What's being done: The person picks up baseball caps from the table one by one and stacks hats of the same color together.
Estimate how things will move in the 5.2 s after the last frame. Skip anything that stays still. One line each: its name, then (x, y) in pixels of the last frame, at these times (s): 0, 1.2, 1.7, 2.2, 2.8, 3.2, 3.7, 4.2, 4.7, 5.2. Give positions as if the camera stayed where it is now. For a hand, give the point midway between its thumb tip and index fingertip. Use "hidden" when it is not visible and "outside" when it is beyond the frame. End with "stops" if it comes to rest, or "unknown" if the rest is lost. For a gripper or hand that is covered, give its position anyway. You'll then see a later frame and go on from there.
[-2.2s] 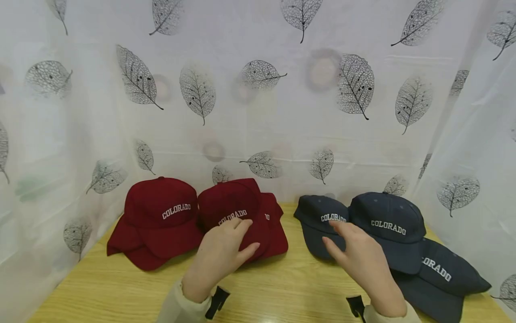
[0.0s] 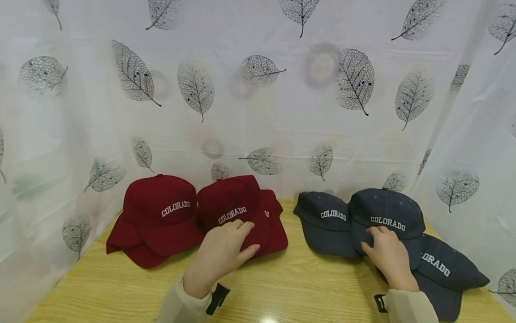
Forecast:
navy Colorado baseball cap: (389, 223) (388, 223) (387, 220) (388, 212) (385, 203) (380, 196) (370, 189) (352, 185) (321, 194) (300, 208)
left hand: (254, 238) (255, 240) (255, 239) (255, 239) (256, 239) (256, 238) (257, 235) (259, 225) (266, 221) (255, 211)
right hand: (365, 240) (368, 248) (369, 242) (380, 228) (392, 221) (395, 217) (393, 212) (388, 216) (361, 230) (342, 247)

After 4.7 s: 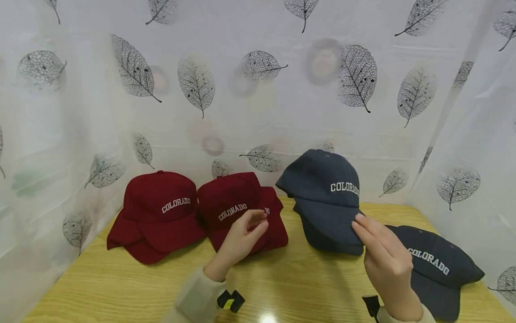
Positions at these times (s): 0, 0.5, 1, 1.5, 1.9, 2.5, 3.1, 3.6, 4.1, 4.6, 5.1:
navy Colorado baseball cap: (324, 193) (302, 206) (296, 209) (296, 211) (292, 214) (285, 212) (289, 207) (304, 227) (313, 243) (310, 257) (311, 270)
left hand: (267, 219) (256, 208) (264, 210) (269, 212) (276, 220) (269, 213) (260, 210) (271, 219) (281, 227) (282, 241) (283, 260)
right hand: (363, 228) (344, 245) (334, 247) (324, 246) (315, 249) (312, 245) (340, 216) (357, 210) (355, 211) (347, 230) (342, 241)

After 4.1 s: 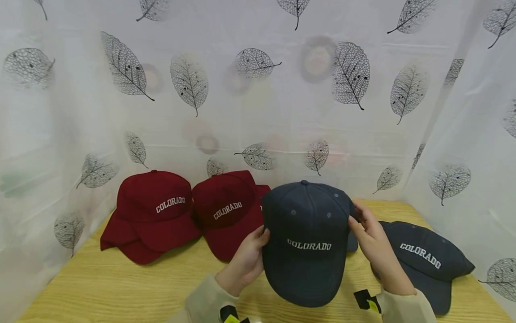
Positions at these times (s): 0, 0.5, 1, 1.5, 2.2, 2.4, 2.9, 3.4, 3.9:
navy Colorado baseball cap: (307, 240) (305, 254) (305, 267) (306, 268) (310, 274) stops
navy Colorado baseball cap: (353, 242) (353, 242) (353, 242) (353, 242) (353, 242) (353, 242) (353, 242) (353, 242) (322, 213)
left hand: (275, 225) (277, 238) (278, 258) (275, 264) stops
right hand: (349, 208) (341, 227) (337, 238) (336, 241) (341, 252) (344, 247) (348, 244) (345, 245) (338, 242)

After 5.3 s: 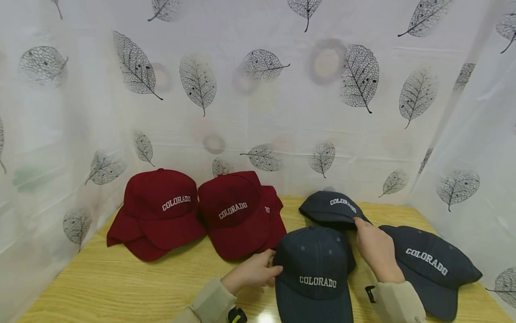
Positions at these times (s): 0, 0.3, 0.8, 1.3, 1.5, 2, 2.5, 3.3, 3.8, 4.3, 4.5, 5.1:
navy Colorado baseball cap: (314, 274) (315, 274) (317, 275) (327, 280) (332, 281) (336, 274) (333, 265) (328, 259) (331, 260) (328, 271) stops
navy Colorado baseball cap: (334, 210) (332, 209) (335, 207) (338, 204) (339, 204) (341, 201) (344, 194) (349, 187) (357, 196) (354, 216) (344, 222) (328, 225)
left hand: (279, 262) (280, 260) (282, 253) (290, 253) (293, 251) (298, 240) (297, 235) (294, 230) (294, 238) (287, 246) (286, 246) (287, 252)
right hand: (359, 225) (361, 222) (365, 219) (370, 217) (371, 217) (374, 215) (379, 212) (400, 213) (432, 223) (432, 237) (407, 233) (364, 237)

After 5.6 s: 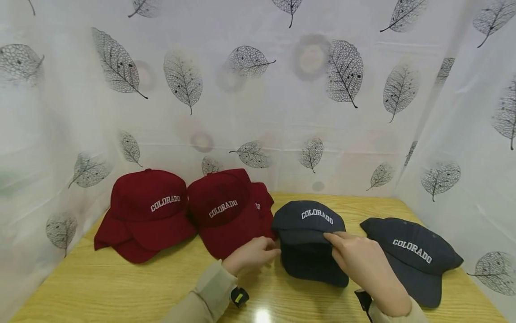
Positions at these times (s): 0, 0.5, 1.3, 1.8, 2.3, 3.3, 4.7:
navy Colorado baseball cap: (310, 225) (310, 235) (311, 237) (311, 237) (310, 239) stops
left hand: (280, 254) (279, 249) (285, 250) (285, 244) (284, 246) (284, 249) (287, 250)
right hand: (329, 242) (322, 263) (327, 268) (326, 268) (327, 270) (340, 257) (339, 240)

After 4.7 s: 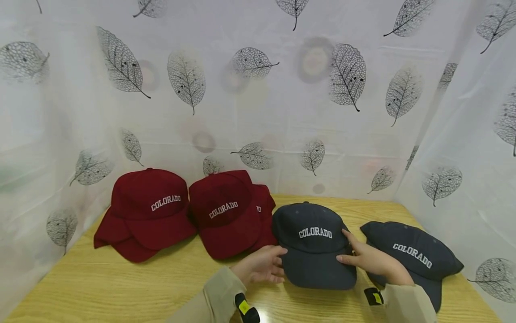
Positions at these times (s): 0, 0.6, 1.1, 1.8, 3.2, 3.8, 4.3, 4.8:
navy Colorado baseball cap: (314, 243) (312, 245) (312, 245) (312, 244) (311, 247) (316, 244) (318, 236) (315, 231)
right hand: (340, 242) (337, 242) (337, 243) (336, 245) (336, 256) (340, 256) (337, 258) (332, 251)

